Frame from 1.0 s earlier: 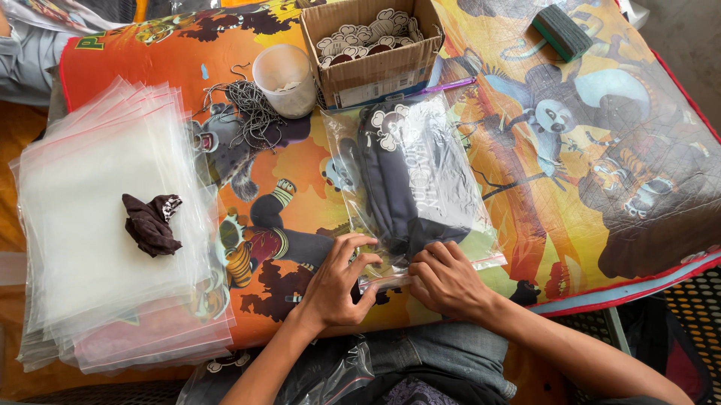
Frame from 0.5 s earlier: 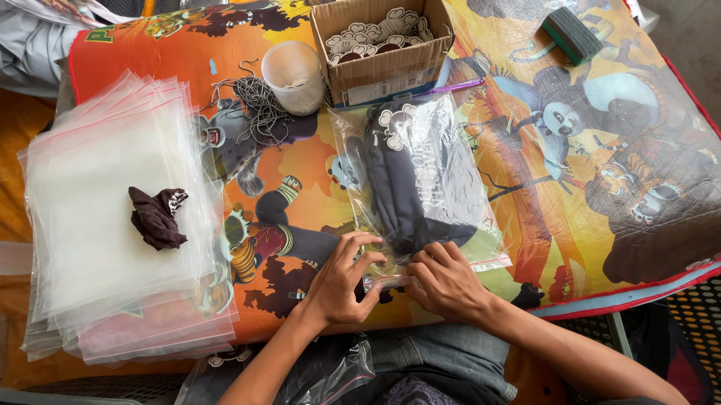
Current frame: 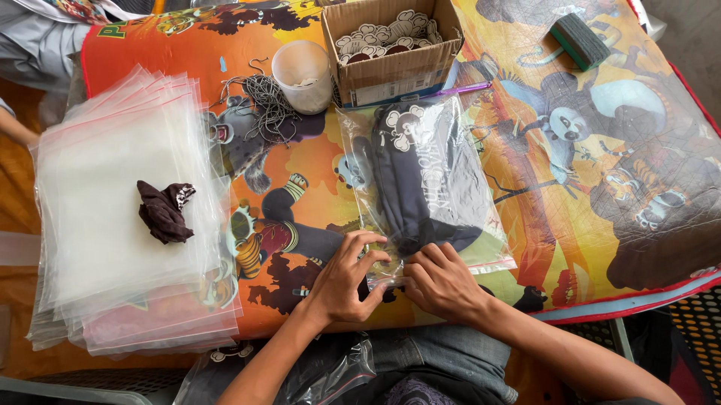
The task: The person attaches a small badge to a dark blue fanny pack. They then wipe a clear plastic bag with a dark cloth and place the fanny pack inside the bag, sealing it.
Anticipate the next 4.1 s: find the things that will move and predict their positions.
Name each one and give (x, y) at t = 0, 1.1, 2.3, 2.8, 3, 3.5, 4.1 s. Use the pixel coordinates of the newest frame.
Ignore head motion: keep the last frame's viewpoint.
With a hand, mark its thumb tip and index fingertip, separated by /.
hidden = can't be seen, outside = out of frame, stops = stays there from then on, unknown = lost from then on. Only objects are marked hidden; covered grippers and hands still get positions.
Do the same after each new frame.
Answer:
clear plastic bag containing dark blue fanny pack: (427, 187) (424, 185) (411, 206) (471, 206) (464, 208) (427, 213) (416, 231)
left hand: (384, 284)/(390, 262) (383, 288)/(389, 263) (405, 262)/(400, 241) (458, 259)/(474, 218) (460, 255)/(477, 215) (455, 275)/(469, 263) (422, 219)/(429, 176)
right hand: (407, 274)/(411, 274) (391, 278)/(400, 281) (455, 164)/(469, 159) (539, 189)/(554, 177) (516, 204)/(522, 190) (438, 226)/(429, 189) (402, 265)/(412, 204)

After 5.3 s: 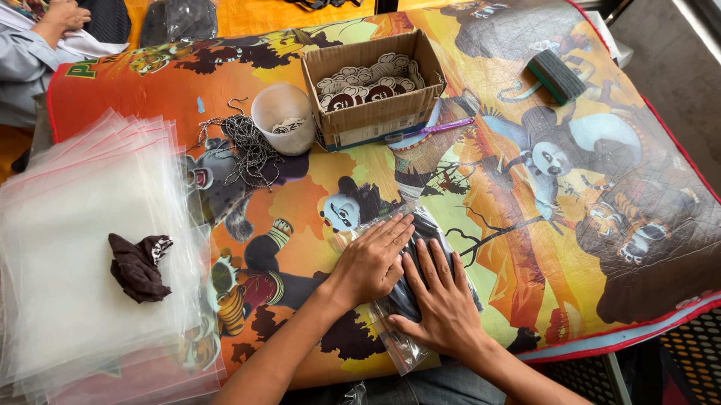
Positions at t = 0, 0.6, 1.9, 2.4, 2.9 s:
clear plastic bag containing dark blue fanny pack: (411, 281) (420, 288) (419, 290) (422, 291) (427, 292)
left hand: (398, 259)/(414, 226) (394, 311)/(407, 284) (393, 310)/(403, 288) stops
right hand: (386, 319)/(405, 255) (399, 254)/(409, 249) (337, 235)/(351, 239) (345, 242)/(358, 242) (353, 247)/(359, 246)

